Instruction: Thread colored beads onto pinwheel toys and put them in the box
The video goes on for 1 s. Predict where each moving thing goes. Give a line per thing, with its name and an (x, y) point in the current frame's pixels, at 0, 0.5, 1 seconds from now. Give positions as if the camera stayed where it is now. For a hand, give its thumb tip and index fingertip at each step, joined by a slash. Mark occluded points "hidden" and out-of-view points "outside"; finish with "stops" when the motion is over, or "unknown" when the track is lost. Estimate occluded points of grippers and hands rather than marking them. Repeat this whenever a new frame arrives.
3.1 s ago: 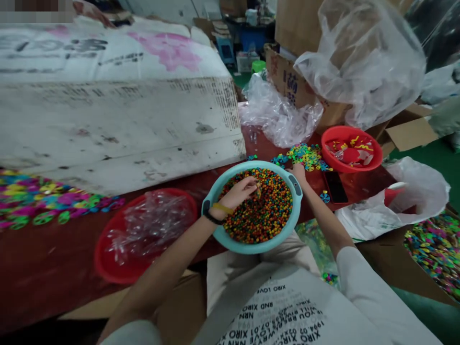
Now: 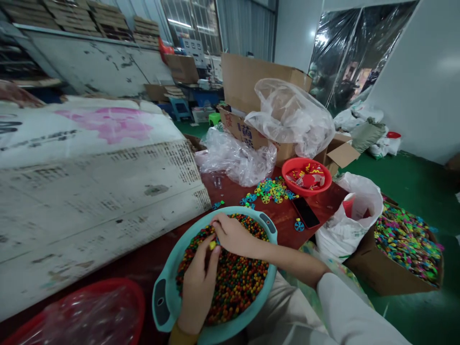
blue and yellow pinwheel toy: (213, 243) (192, 235) (185, 245)
handful of colored beads: hidden (202, 250) (202, 268)
left hand: (218, 248)/(215, 236) (189, 244)/(195, 246) (192, 249)/(195, 245)
right hand: (213, 224)/(211, 227) (198, 269)/(196, 238) (208, 274)/(200, 267)

